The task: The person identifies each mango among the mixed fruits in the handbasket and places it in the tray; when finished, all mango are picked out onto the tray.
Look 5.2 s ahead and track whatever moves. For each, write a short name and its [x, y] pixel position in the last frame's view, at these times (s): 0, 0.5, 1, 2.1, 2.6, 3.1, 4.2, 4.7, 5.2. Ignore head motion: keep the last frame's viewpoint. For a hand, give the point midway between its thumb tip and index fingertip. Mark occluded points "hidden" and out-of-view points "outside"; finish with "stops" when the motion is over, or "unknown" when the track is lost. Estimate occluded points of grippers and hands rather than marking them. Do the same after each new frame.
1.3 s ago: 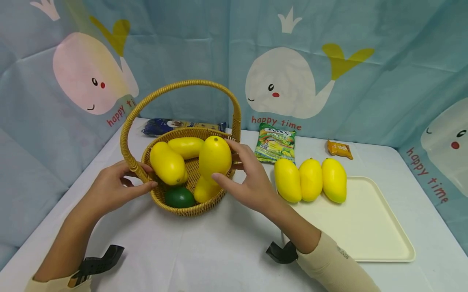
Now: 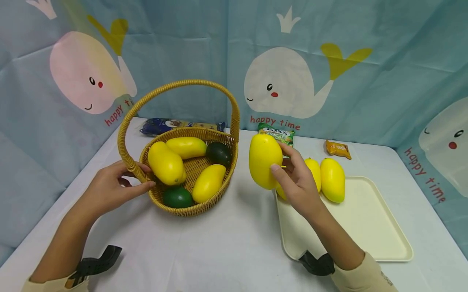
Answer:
yellow mango: [265, 161] [288, 159] [316, 158] [382, 160] [369, 173] [363, 180] stops
right hand: [271, 154] [298, 150] [327, 149] [397, 150] [375, 163] [370, 169] [378, 172] [381, 159] [323, 154]

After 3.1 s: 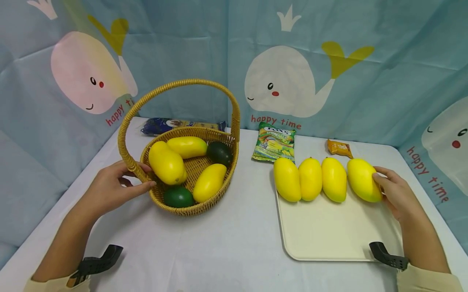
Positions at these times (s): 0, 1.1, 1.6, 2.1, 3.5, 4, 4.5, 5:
right hand: [372, 168] [380, 171] [383, 158] [325, 154] [158, 169] [161, 163] [164, 162] [171, 161]

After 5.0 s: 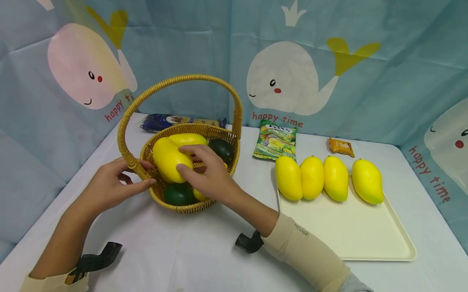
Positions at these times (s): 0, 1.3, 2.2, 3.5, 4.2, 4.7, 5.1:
yellow mango: [173, 161] [223, 186] [264, 203] [302, 230] [299, 247] stops
yellow mango: [200, 193] [200, 193] [200, 193] [200, 193] [200, 193] [202, 186] [198, 182]
right hand: [172, 159] [231, 188] [269, 207] [303, 231] [271, 192] [198, 177] [185, 178]

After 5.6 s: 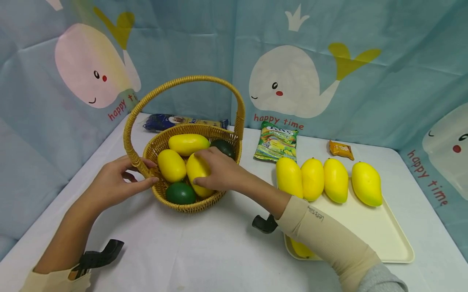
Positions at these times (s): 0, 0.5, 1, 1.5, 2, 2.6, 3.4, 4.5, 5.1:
yellow mango: [200, 174] [204, 168] [220, 176] [266, 194] [316, 213] [332, 230] [328, 229] [329, 215] [329, 215]
right hand: [188, 168] [196, 162] [214, 171] [262, 188] [313, 204] [325, 221] [325, 220] [214, 159] [180, 146]

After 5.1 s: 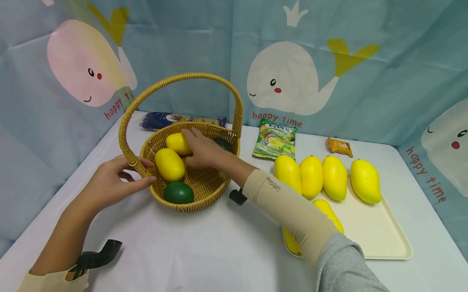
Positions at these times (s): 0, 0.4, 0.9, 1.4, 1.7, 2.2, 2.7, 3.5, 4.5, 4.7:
yellow mango: [181, 144] [181, 142] [183, 145] [189, 160] [190, 159] [203, 159] [228, 168] [314, 194] [357, 229] [356, 229]
right hand: [177, 144] [175, 142] [177, 140] [175, 154] [180, 154] [192, 154] [220, 167] [306, 191] [348, 221] [349, 223]

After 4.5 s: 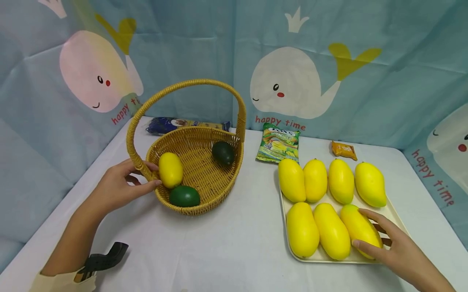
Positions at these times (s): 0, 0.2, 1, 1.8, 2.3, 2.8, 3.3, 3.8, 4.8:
yellow mango: [170, 170] [170, 170] [170, 170] [166, 169] [170, 165] [184, 162] [208, 155] [239, 163] [350, 193]
right hand: [352, 224] [353, 227] [280, 179] [157, 164] [164, 162] [178, 159] [205, 152] [239, 161] [356, 196]

